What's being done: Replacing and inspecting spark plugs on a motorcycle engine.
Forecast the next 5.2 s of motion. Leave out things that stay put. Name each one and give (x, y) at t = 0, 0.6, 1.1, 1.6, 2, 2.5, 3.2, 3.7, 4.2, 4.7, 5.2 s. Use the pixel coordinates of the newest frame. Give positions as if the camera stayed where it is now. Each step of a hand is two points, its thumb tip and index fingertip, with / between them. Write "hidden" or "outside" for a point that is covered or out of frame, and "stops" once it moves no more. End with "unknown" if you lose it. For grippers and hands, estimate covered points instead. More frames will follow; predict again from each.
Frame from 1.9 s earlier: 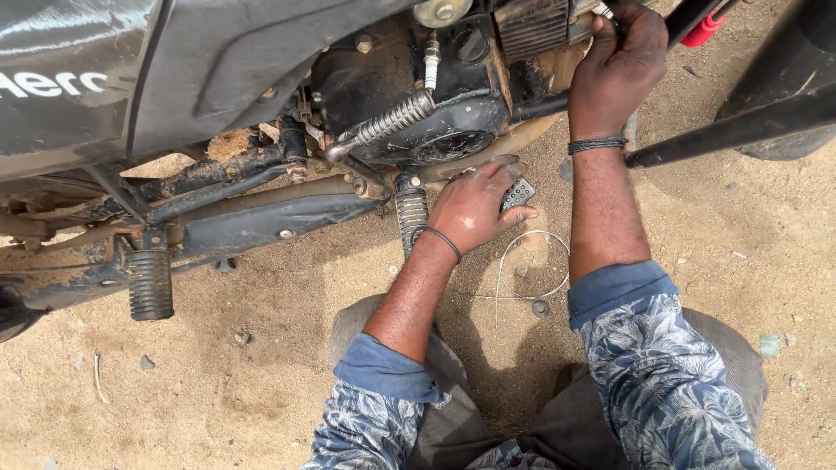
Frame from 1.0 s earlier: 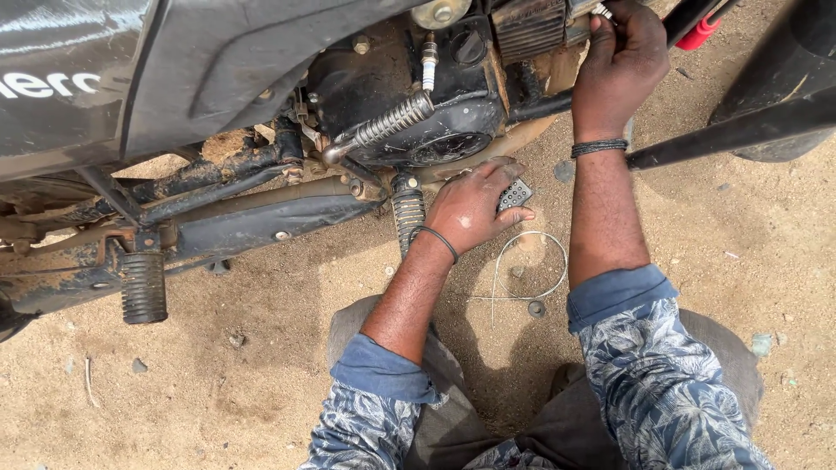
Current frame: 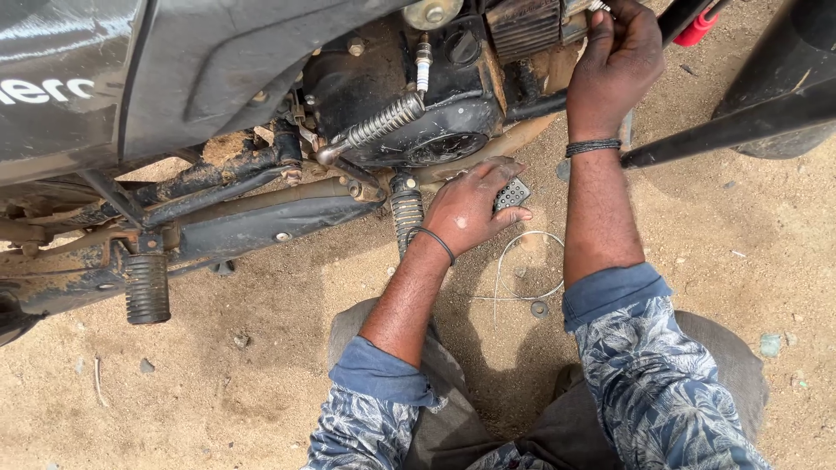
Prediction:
left hand: (530, 221)/(520, 166) (528, 223)/(516, 169) (531, 224)/(521, 168) (529, 224)/(519, 168) (528, 225)/(520, 169) (527, 224)/(519, 168) (526, 227)/(516, 169) (530, 212)/(507, 152) (524, 215)/(501, 152) (518, 218)/(494, 151) (514, 216)/(490, 153)
right hand: (605, 7)/(606, 7) (596, 14)/(612, 6) (610, 4)/(606, 10) (607, 6)/(607, 12) (611, 6)/(610, 15) (601, 7)/(603, 10) outside/(604, 14) outside outside outside/(604, 4) outside/(598, 8)

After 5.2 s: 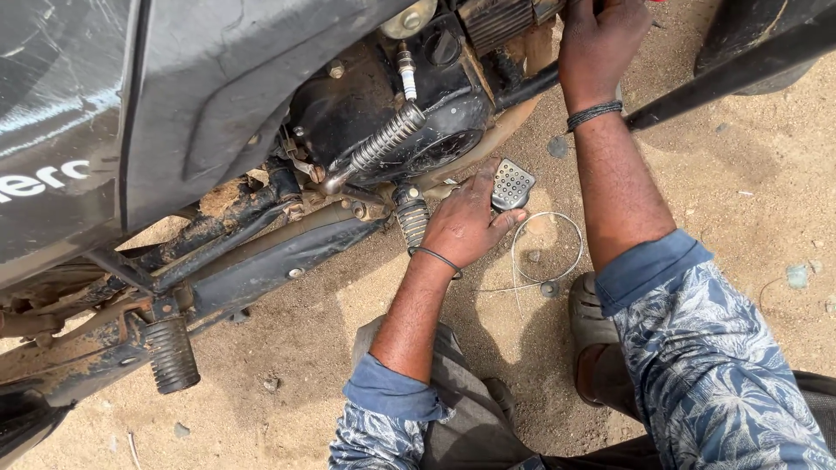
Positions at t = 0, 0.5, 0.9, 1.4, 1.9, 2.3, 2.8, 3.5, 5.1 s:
left hand: (526, 216)/(489, 158) (522, 220)/(489, 161) (520, 220)/(489, 163) (520, 220)/(486, 163) (521, 220)/(488, 161) (522, 220)/(489, 163) (521, 221)/(488, 164) (520, 222)/(487, 163) (561, 225)/(523, 163)
right hand: outside/(570, 3) outside outside outside outside outside outside outside outside

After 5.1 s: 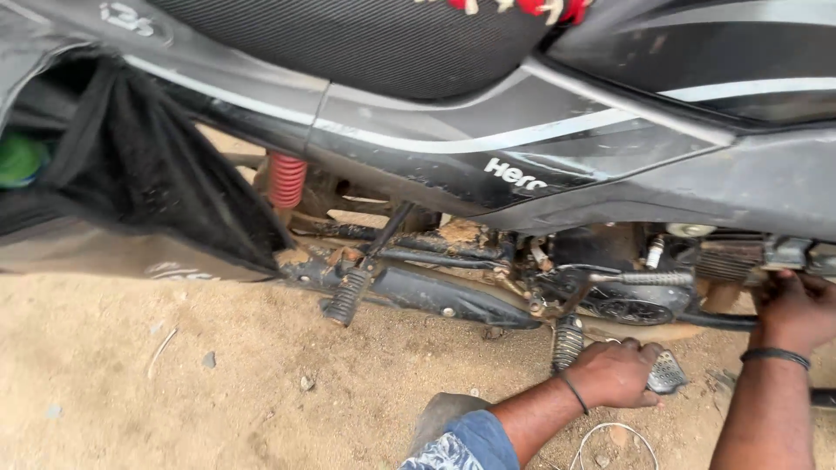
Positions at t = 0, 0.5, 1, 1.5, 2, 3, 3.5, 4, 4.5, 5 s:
white ceramic spark plug: hidden hidden hidden (756, 281) (744, 279) (741, 271) (742, 276) (743, 278) (748, 281) (753, 280)
left hand: (658, 408)/(652, 345) (698, 325)/(706, 320) (664, 396)/(655, 346) (618, 397)/(628, 341) (629, 397)/(632, 341) (630, 395)/(608, 346) (629, 398)/(609, 353) (632, 402)/(611, 357) stops

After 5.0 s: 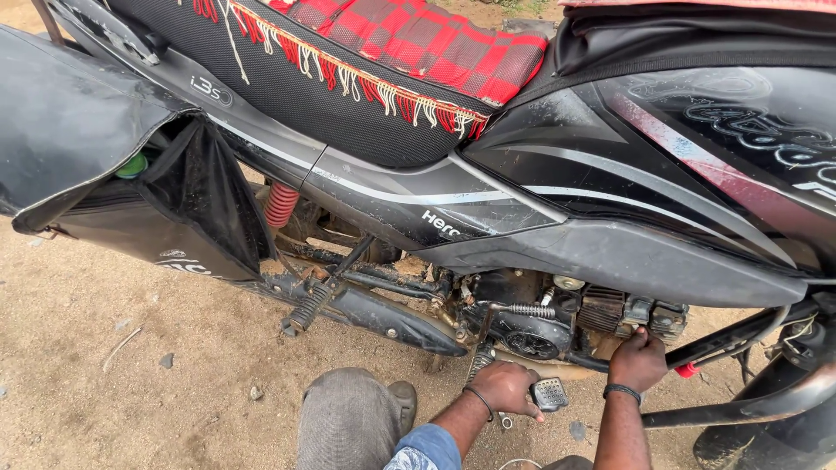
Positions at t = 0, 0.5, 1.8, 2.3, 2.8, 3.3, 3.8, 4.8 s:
left hand: (542, 425)/(529, 388) (543, 422)/(530, 385) (558, 385)/(557, 363) (559, 393)/(554, 359) (554, 391)/(547, 356) (554, 415)/(546, 369) stops

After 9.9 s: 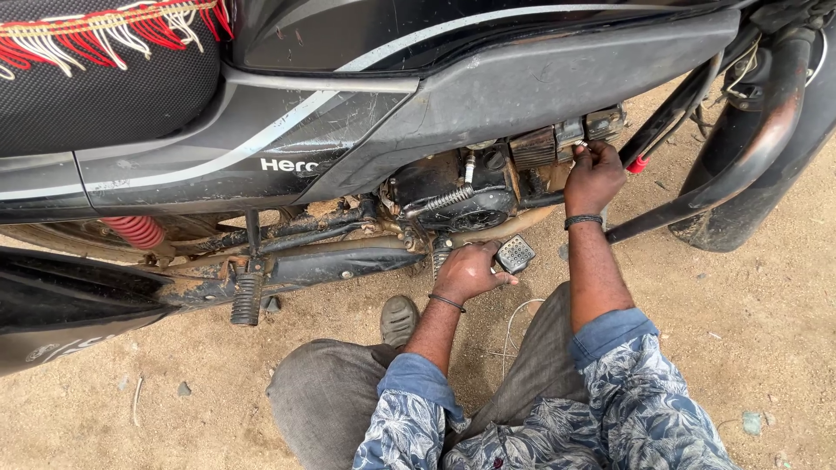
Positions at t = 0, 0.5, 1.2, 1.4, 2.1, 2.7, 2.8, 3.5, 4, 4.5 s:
white ceramic spark plug: (580, 145) (582, 149) (579, 145) (578, 146) (580, 145) (555, 178) (547, 195) (558, 246) (568, 254) (486, 184)
left hand: (520, 288)/(496, 249) (520, 288)/(496, 249) (521, 287)/(498, 248) (520, 287)/(497, 250) (518, 288)/(495, 250) (514, 285)/(491, 246) (513, 286)/(492, 246) (510, 281)/(487, 239) (507, 277)/(485, 237) (499, 281)/(481, 247)
right hand: (585, 149)/(588, 145) (583, 145)/(587, 147) (585, 139)/(581, 143) (585, 140)/(585, 143) (585, 141)/(586, 146) (574, 187)/(577, 182) (565, 210)/(567, 204) (568, 276)/(575, 258) (572, 288)/(584, 272) (497, 202)/(507, 204)

